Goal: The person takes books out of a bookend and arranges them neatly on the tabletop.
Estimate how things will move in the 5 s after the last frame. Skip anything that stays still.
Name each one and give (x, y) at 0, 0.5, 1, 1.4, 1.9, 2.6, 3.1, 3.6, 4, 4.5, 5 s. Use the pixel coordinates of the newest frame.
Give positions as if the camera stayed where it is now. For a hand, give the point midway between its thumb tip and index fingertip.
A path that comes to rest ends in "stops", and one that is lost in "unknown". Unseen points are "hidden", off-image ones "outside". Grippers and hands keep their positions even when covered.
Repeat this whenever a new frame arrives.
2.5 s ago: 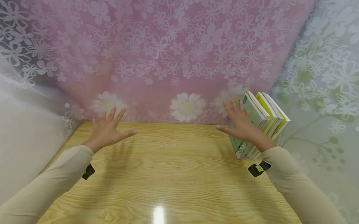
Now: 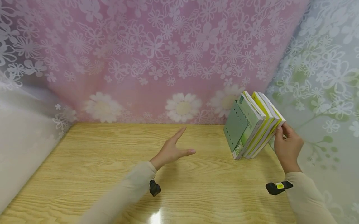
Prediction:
white and pink JINGDIAN book: (273, 121) (271, 137) (274, 140) (275, 143) (274, 147) (283, 164) (271, 172) (261, 173) (253, 173) (242, 170) (223, 159)
left hand: (195, 138) (201, 141) (214, 142) (224, 143) (232, 145) (249, 147) (252, 147) (245, 149) (236, 156) (228, 156) (212, 148)
right hand: (283, 123) (289, 133) (277, 143) (280, 149) (279, 158) (296, 178) (286, 180) (278, 178) (271, 177) (264, 172) (274, 156)

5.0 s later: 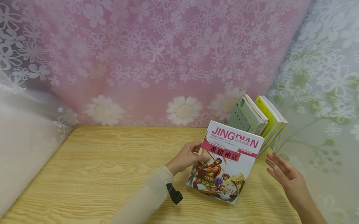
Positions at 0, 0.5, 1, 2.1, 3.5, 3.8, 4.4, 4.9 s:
white and pink JINGDIAN book: (224, 162) (200, 156) (175, 153) (149, 161) stops
yellow book with horse cartoon: (275, 119) (275, 119) (275, 119) (274, 124) (279, 135) (279, 136) (277, 140) (278, 141)
left hand: (214, 150) (190, 145) (165, 144) (141, 153) (137, 158) (137, 160) (135, 159) (136, 153)
right hand: (276, 160) (282, 142) (284, 131) (281, 129) (287, 136) (282, 137) (277, 144) (275, 147)

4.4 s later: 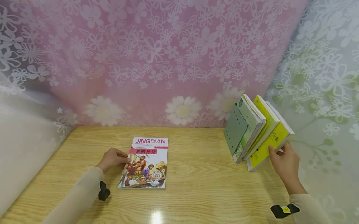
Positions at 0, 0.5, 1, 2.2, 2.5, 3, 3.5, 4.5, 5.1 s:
yellow book with horse cartoon: (270, 139) (271, 140) (272, 146) (277, 155) (279, 157) (281, 161) (283, 168) (266, 168) (251, 165)
left hand: (133, 159) (135, 153) (145, 144) (182, 132) (193, 131) (211, 134) (218, 137) (231, 140) (232, 151)
right hand: (275, 144) (274, 147) (278, 153) (288, 166) (291, 167) (294, 172) (299, 179) (282, 175) (271, 168)

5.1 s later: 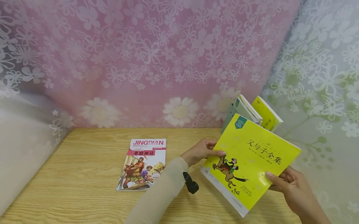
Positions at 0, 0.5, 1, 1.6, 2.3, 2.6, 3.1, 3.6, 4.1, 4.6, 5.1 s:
yellow book with horse cartoon: (248, 164) (241, 165) (236, 164) (210, 160) (172, 153) (155, 152) (144, 154) (143, 159) (143, 161) stops
yellow book with red-caped figure: (267, 117) (267, 117) (267, 117) (267, 117) (267, 117) (267, 117) (267, 117) (264, 123) (266, 124) (268, 125) (269, 128)
left hand: (230, 150) (224, 155) (221, 156) (199, 151) (165, 146) (149, 147) (138, 151) (137, 155) (137, 159) (135, 161) (131, 164)

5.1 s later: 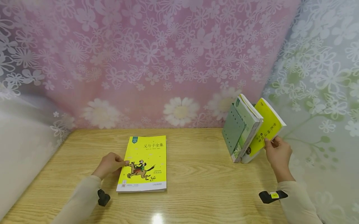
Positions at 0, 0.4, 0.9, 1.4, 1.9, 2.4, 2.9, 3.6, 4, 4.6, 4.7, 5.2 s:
yellow book with red-caped figure: (266, 129) (265, 131) (264, 132) (267, 137) (271, 144) (274, 150) (277, 157) (278, 162) (267, 162) (244, 154) (241, 154) (229, 154)
left hand: (131, 164) (131, 164) (131, 163) (127, 157) (135, 144) (145, 135) (163, 133) (182, 131) (190, 130) (207, 132) (209, 133) (214, 143)
right hand: (270, 137) (269, 138) (269, 139) (276, 143) (284, 151) (290, 158) (297, 167) (305, 173) (289, 168) (265, 157) (262, 156) (250, 152)

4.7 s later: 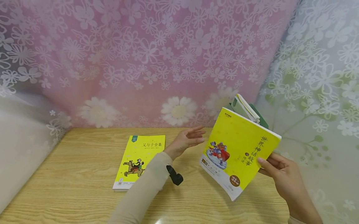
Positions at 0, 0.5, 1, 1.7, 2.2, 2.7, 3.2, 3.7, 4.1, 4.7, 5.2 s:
yellow book with red-caped figure: (238, 152) (226, 152) (221, 153) (217, 149) (202, 145) (180, 142) (155, 145) (144, 150) (139, 156) (139, 159) (141, 159)
left hand: (207, 133) (211, 142) (209, 144) (204, 142) (192, 138) (173, 136) (149, 141) (139, 146) (135, 151) (135, 152) (137, 154)
right hand: (258, 154) (246, 150) (243, 150) (246, 147) (259, 146) (262, 141) (262, 137) (259, 131) (257, 130) stops

